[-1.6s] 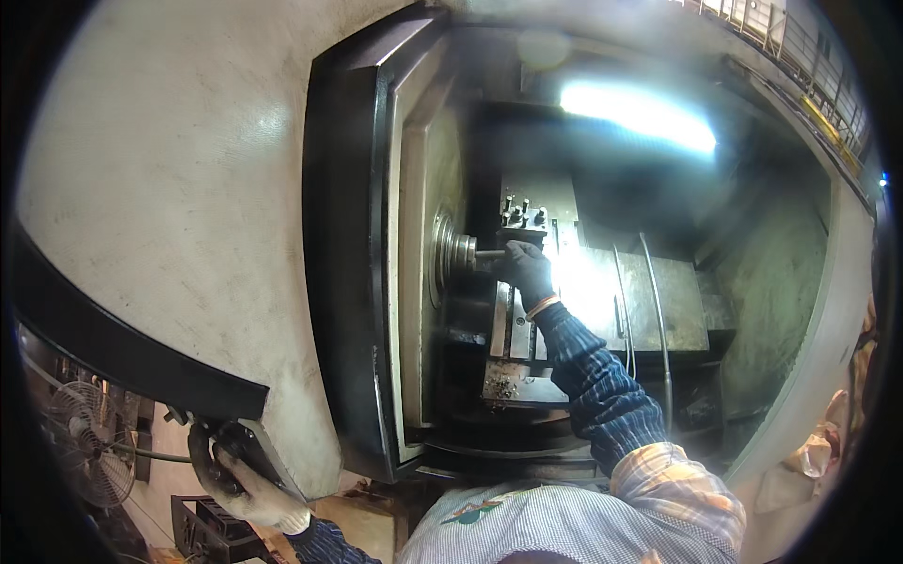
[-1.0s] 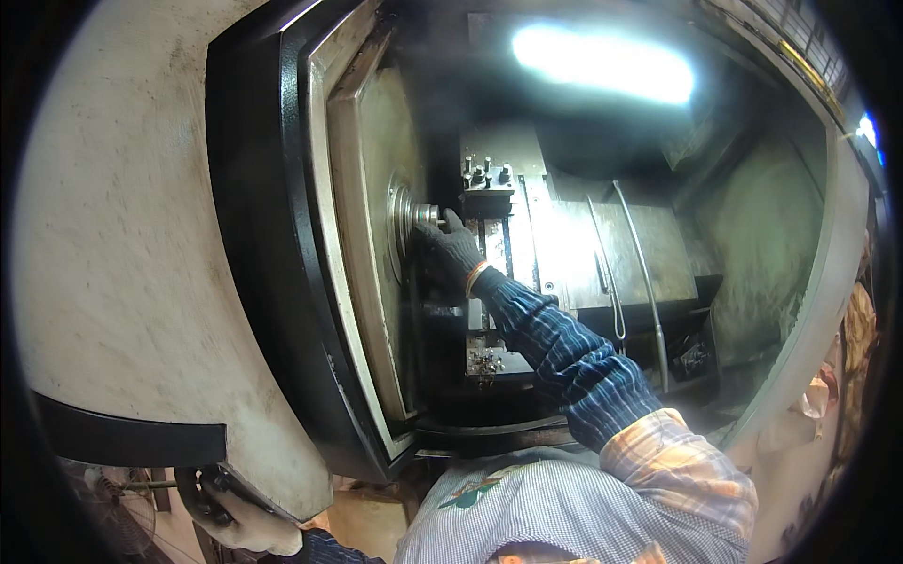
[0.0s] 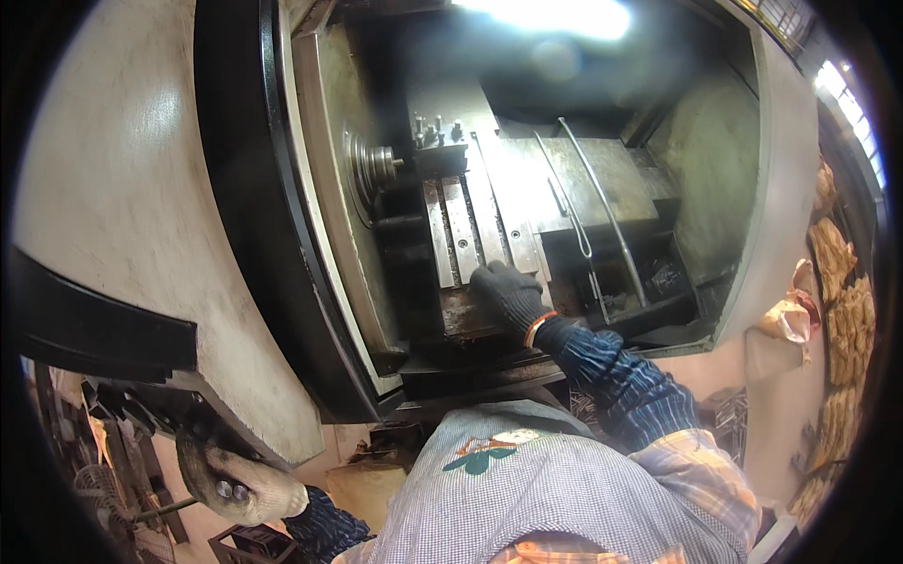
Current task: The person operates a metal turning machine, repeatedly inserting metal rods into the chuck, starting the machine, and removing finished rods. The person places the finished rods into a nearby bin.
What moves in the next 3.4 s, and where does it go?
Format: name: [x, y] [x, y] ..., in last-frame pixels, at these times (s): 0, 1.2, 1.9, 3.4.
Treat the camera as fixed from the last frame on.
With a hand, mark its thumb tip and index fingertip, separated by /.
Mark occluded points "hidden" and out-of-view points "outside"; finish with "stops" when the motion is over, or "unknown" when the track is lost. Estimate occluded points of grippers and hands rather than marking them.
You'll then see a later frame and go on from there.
bunch of short steel rods: [233, 492] [604, 441] [649, 495] hidden
short steel rod: hidden hidden [668, 493] outside
left hand: [204, 451]/[185, 440] [610, 438]/[631, 429] [650, 498]/[665, 492] outside
right hand: [475, 293]/[480, 282] [651, 461]/[650, 468] [664, 489]/[665, 493] outside

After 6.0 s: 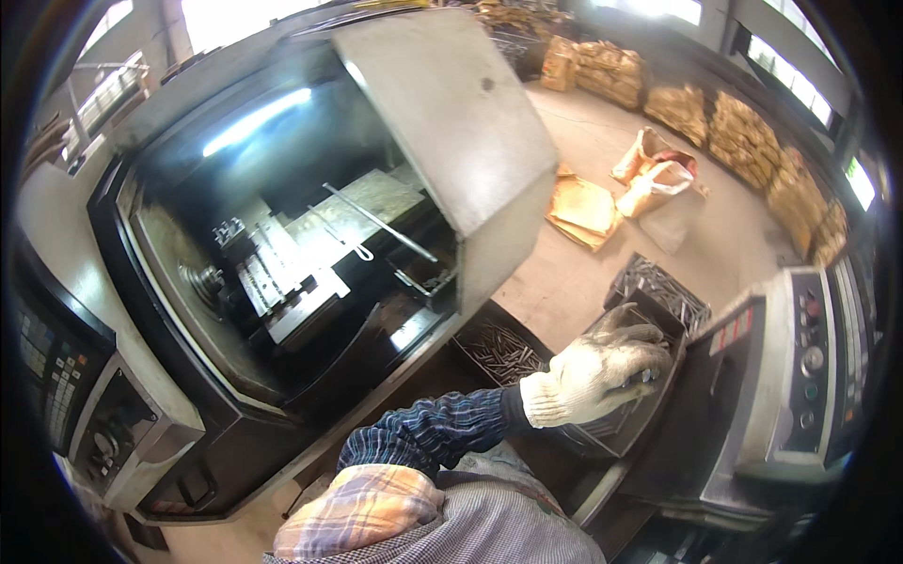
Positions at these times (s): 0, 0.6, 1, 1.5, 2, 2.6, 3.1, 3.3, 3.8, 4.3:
bunch of short steel rods: [635, 381] [342, 295] [280, 259] [262, 260] [240, 260] hidden hidden hidden hidden [377, 357]
short steel rod: [220, 275] [220, 275] [220, 275] [227, 263] [237, 247] hidden hidden hidden hidden [386, 345]
short steel rod: [650, 374] [366, 287] [330, 280] [376, 270] [303, 262] [236, 274] [236, 286] [231, 286] [227, 271] hidden
left hand: [646, 390]/[665, 361] [360, 291]/[359, 266] [283, 262]/[276, 260] [231, 289]/[224, 288] [246, 253]/[239, 246] [137, 473]/[131, 476] [131, 450]/[125, 463] [152, 456]/[141, 465] [164, 429]/[158, 424] [369, 318]/[385, 324]

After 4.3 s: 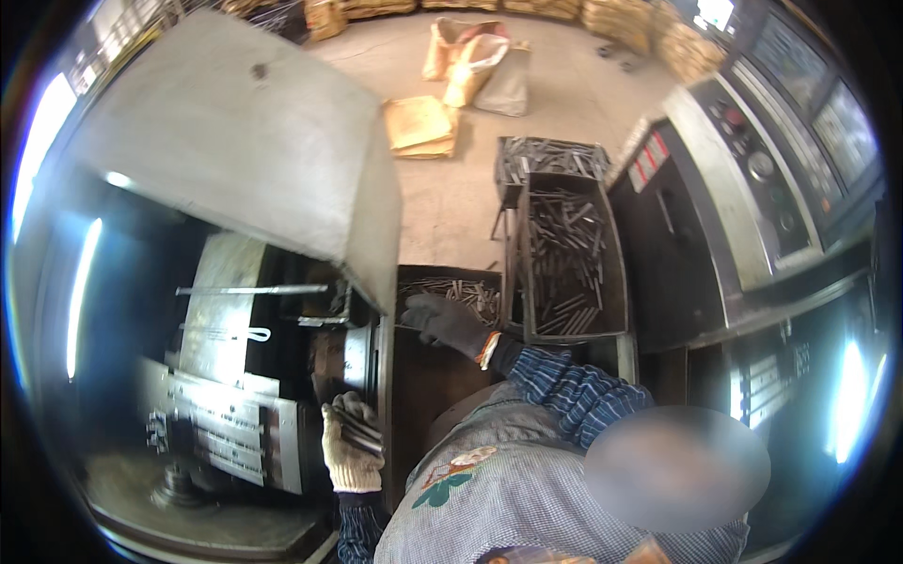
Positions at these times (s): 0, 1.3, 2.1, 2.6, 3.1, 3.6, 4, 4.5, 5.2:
short steel rod: hidden hidden hidden hidden [752, 384] [770, 252] [746, 189] [738, 194] [772, 247]
short steel rod: hidden [625, 284] [733, 472] [719, 490] [768, 416] [774, 373] [776, 345] hidden hidden
left hand: [319, 407]/[337, 401] [626, 269]/[627, 254] [778, 366]/[785, 348] [772, 371]/[769, 369] [747, 391]/[758, 376] [777, 244]/[784, 220] [754, 187]/[755, 160] [745, 194]/[747, 175] [772, 241]/[785, 219]
right hand: [409, 316]/[408, 310] [633, 304]/[618, 303] [725, 466]/[725, 458] [711, 483]/[715, 482] [751, 416]/[782, 413] [776, 354]/[799, 357] [787, 353]/[785, 360] [776, 326]/[772, 346] [785, 328]/[780, 326]

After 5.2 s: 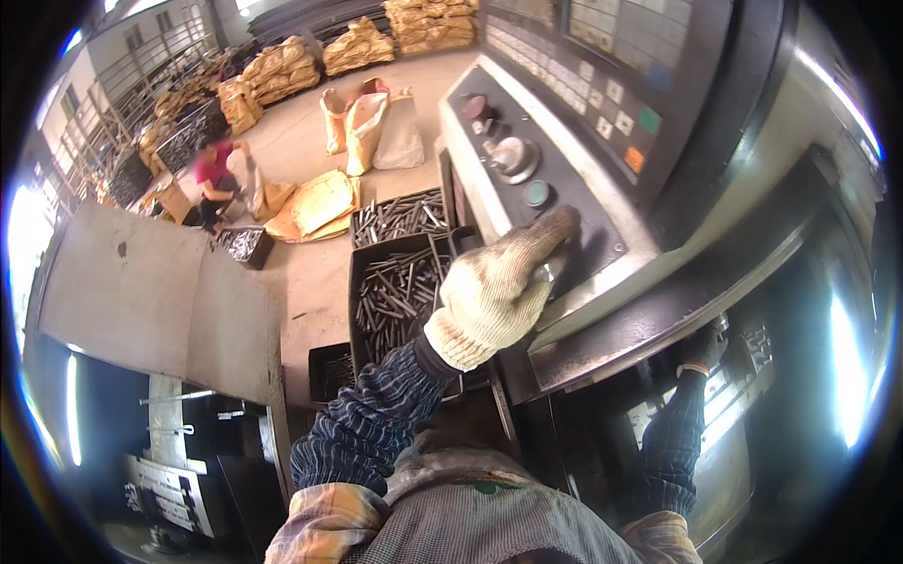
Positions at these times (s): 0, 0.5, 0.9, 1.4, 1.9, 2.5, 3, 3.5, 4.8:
short steel rod: hidden hidden hidden [135, 526] [135, 526] [139, 509] [143, 494] hidden hidden
short steel rod: [543, 275] [175, 422] [166, 457] hidden hidden [171, 437] [161, 465] [164, 522] [166, 522]
left hand: [548, 262]/[560, 220] [156, 399]/[159, 377] [170, 446]/[164, 432] [142, 473]/[133, 450] [112, 437]/[123, 429] [167, 530]/[166, 535] [145, 493]/[129, 490] unknown
right hand: [720, 315]/[715, 312] [751, 350]/[754, 339] [377, 364]/[382, 318] [187, 466]/[189, 465] [171, 439]/[172, 438] [177, 428]/[174, 423] [160, 451]/[162, 451] [159, 514]/[163, 516] [156, 518]/[145, 515]

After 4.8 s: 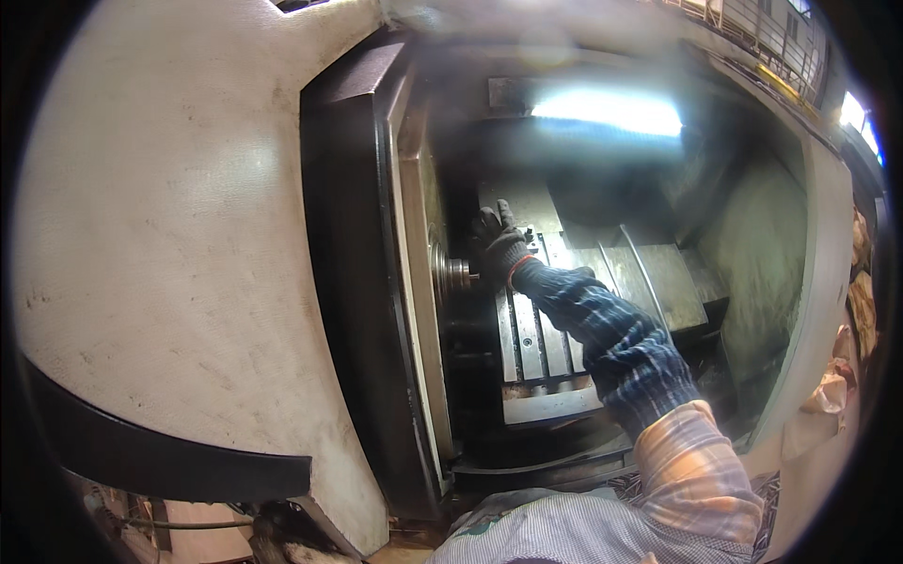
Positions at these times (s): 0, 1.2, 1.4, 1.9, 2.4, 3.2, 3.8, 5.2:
short steel rod: hidden [542, 504] [598, 524] [690, 529] hidden hidden hidden hidden
left hand: [289, 552]/[254, 531] [603, 515]/[602, 484] [646, 528]/[650, 504] [706, 527]/[722, 511] unknown
right hand: [475, 259]/[470, 232] [688, 561]/[689, 561] outside/[650, 561] outside/[630, 563] outside unknown

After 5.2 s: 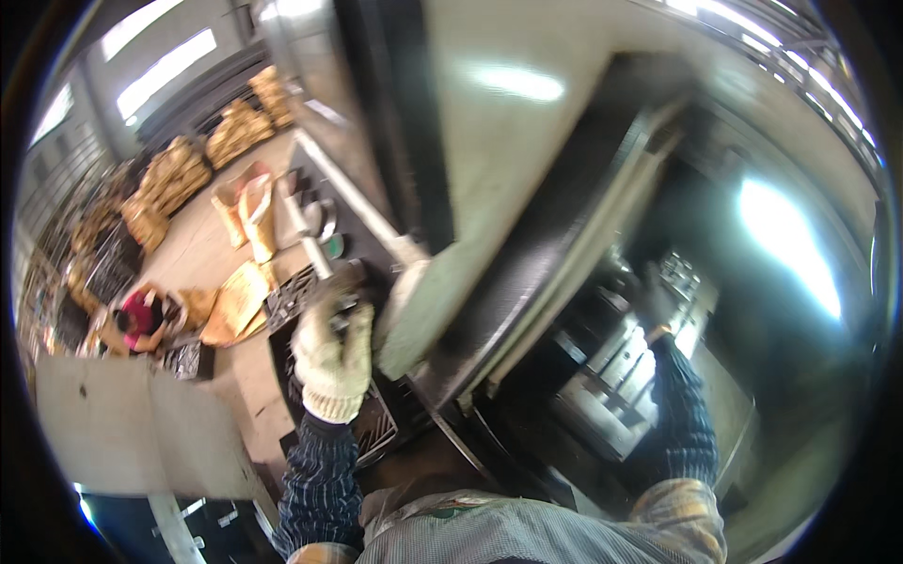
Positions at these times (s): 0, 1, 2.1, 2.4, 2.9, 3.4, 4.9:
short steel rod: [343, 319] [233, 448] hidden hidden hidden hidden hidden
short steel rod: [354, 313] [224, 441] outside [195, 554] outside hidden hidden
left hand: [360, 305]/[348, 279] [245, 449]/[217, 425] unknown
right hand: [629, 277]/[643, 264] [448, 336]/[449, 305] [196, 563]/[200, 560] [196, 547]/[200, 545] [190, 555]/[192, 554] unknown

